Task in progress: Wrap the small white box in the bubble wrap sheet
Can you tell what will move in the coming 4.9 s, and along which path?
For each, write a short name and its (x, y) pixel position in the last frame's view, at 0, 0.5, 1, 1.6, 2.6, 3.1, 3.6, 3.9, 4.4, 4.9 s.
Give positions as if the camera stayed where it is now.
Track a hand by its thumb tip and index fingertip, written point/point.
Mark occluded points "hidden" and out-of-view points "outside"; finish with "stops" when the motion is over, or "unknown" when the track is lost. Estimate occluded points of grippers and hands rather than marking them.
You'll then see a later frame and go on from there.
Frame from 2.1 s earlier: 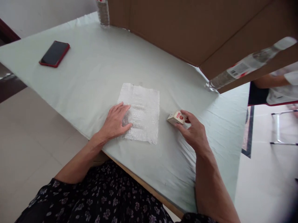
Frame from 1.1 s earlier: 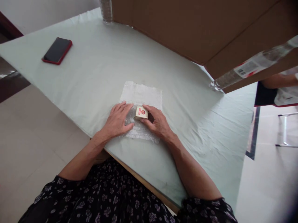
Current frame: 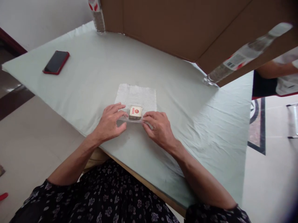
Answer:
bubble wrap sheet: (136, 104) (135, 101) (135, 101) (135, 104) (135, 102) (137, 101) (141, 100) (144, 100) (143, 104) (143, 103)
left hand: (124, 122)/(127, 118) (133, 110)/(131, 112) (133, 109)/(131, 113) (134, 110)/(130, 112) (115, 113)/(111, 108) (125, 111)/(123, 112) (131, 108)/(127, 107) (133, 111)/(135, 109) (133, 113)/(136, 112) (135, 113)/(138, 113)
right hand: (143, 122)/(141, 124) (140, 110)/(143, 113) (141, 110)/(143, 112) (153, 105)/(151, 105) (136, 113)/(131, 113) (136, 112)/(132, 113) (137, 115)/(134, 116) (141, 116)/(133, 116) (158, 119)/(160, 112) (147, 111)/(156, 99)

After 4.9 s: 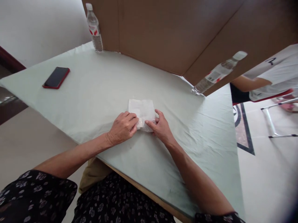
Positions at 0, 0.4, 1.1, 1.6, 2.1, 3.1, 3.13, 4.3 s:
bubble wrap sheet: (142, 113) (141, 113) (137, 111) (138, 112) (137, 114) (137, 115) (137, 115) (137, 120)
left hand: (134, 123)/(137, 122) (134, 123)/(137, 123) (137, 123)/(136, 112) (137, 124)/(139, 116) (136, 124)/(142, 117) (137, 125)/(143, 119) (137, 125)/(143, 119) (134, 122)/(131, 112)
right hand: (146, 120)/(153, 109) (144, 118)/(151, 105) (141, 127)/(141, 108) (146, 118)/(142, 106) (144, 114)/(141, 105) (138, 108)/(142, 105) (138, 108)/(141, 105) (138, 118)/(132, 118)

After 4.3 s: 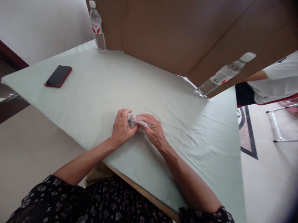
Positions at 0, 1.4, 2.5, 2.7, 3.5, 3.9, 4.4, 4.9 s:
bubble wrap sheet: (138, 121) (138, 120) (138, 122) (138, 121) (136, 125) (133, 127) (136, 125) (137, 122)
left hand: (135, 123)/(132, 113) (139, 124)/(136, 111) (138, 125)/(135, 110) (137, 125)/(135, 110) (138, 122)/(139, 119) (136, 119)/(138, 124) (134, 117)/(137, 118) (126, 117)/(130, 110)
right hand: (139, 120)/(133, 120) (139, 125)/(142, 110) (139, 126)/(144, 111) (138, 126)/(142, 113) (142, 116)/(140, 112) (139, 126)/(133, 122) (136, 130)/(138, 111) (155, 116)/(154, 108)

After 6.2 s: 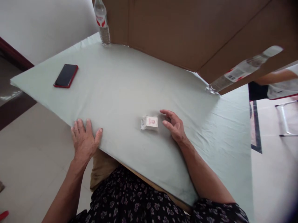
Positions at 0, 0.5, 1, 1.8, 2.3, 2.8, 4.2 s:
small white box with red print: (152, 123) (152, 124) (149, 124) (148, 129) stops
bubble wrap sheet: (150, 123) (151, 124) (147, 124) (150, 120) (150, 118) (149, 118) (149, 114)
left hand: (100, 129)/(91, 118) (145, 130)/(147, 110) (144, 129)/(148, 109) (151, 126)/(145, 106) (148, 119)/(146, 113) (145, 118)/(145, 112) (124, 114)/(125, 113)
right hand: (161, 121)/(160, 112) (149, 130)/(150, 112) (152, 123)/(150, 124) (157, 94)/(155, 97) (162, 92)/(158, 93) (200, 178)/(192, 180) (169, 106)/(169, 101)

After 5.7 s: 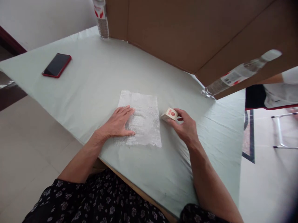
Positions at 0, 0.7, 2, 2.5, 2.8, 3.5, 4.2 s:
small white box with red print: (170, 115) (178, 119) (173, 119) (139, 119) stops
bubble wrap sheet: (139, 118) (137, 117) (139, 117) (139, 117) (139, 117) (137, 116) (138, 107)
left hand: (135, 134)/(137, 110) (134, 131)/(134, 109) (130, 132)/(128, 114) unknown
right hand: (168, 119)/(171, 110) (143, 133)/(147, 116) (171, 121)/(174, 112) (139, 123)/(135, 113) (139, 123)/(136, 112) (144, 145)/(140, 138) (146, 117)/(147, 119)

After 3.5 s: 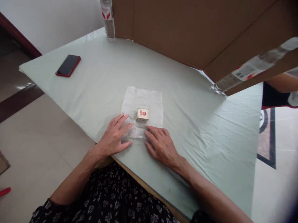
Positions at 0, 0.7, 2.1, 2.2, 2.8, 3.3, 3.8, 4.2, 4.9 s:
bubble wrap sheet: (142, 113) (143, 104) (143, 104) (142, 104) (142, 105) (142, 105) (146, 103) (148, 104) (151, 108)
left hand: (129, 140)/(133, 125) (141, 112)/(138, 114) (137, 112)/(137, 110) (133, 112)/(134, 108) (125, 113)/(119, 107) (130, 113)/(127, 111) (133, 111)/(129, 112) (136, 108)/(136, 110) (141, 115)/(144, 115)
right hand: (148, 141)/(144, 133) (150, 112)/(152, 115) (143, 118)/(139, 116) (142, 117)/(139, 116) (141, 118)/(136, 116) (140, 117)/(136, 115) (141, 116)/(136, 115) (141, 119)/(139, 118) (162, 120)/(166, 114)

